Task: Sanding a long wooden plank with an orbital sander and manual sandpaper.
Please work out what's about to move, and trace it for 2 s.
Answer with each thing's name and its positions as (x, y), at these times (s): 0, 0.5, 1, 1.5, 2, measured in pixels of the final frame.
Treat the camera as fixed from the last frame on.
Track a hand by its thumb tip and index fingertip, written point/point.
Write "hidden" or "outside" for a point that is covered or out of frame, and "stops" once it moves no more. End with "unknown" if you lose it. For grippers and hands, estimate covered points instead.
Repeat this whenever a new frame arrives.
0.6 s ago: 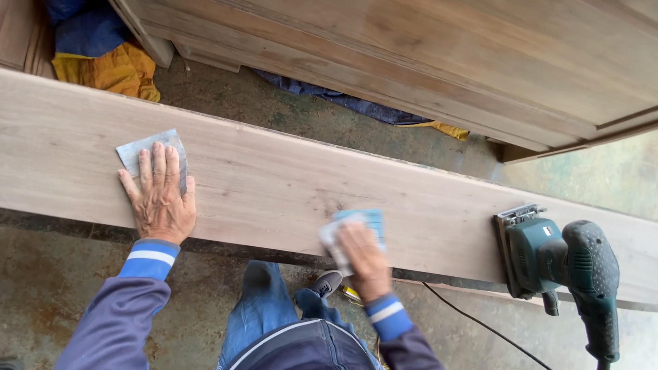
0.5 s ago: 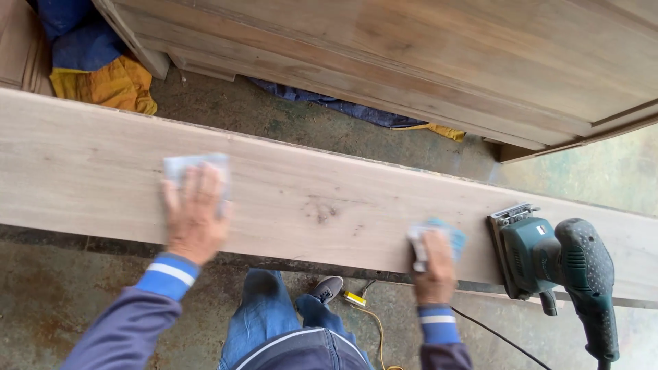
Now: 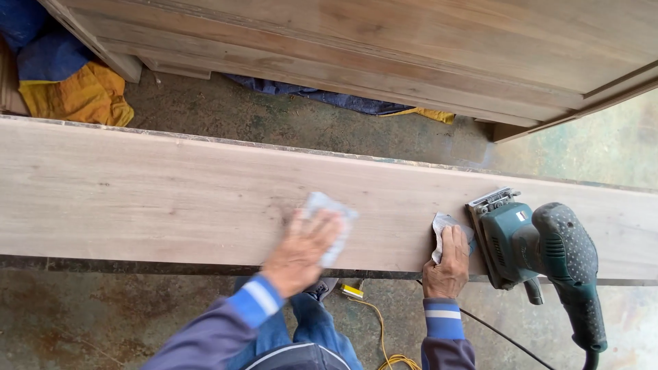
light gray sandpaper sheet: (327, 228) (401, 237) (433, 247) (422, 252) (224, 199)
folded blue and gray sandpaper: (452, 237) (454, 233) (467, 242) (471, 241) (289, 231)
left hand: (323, 250)/(347, 225) (384, 261)/(408, 236) (418, 272)/(444, 250) (401, 275)/(432, 257) (216, 227)/(247, 206)
right hand: (444, 248)/(448, 226) (448, 241)/(453, 226) (460, 242)/(465, 229) (466, 246)/(471, 234) (293, 243)/(299, 216)

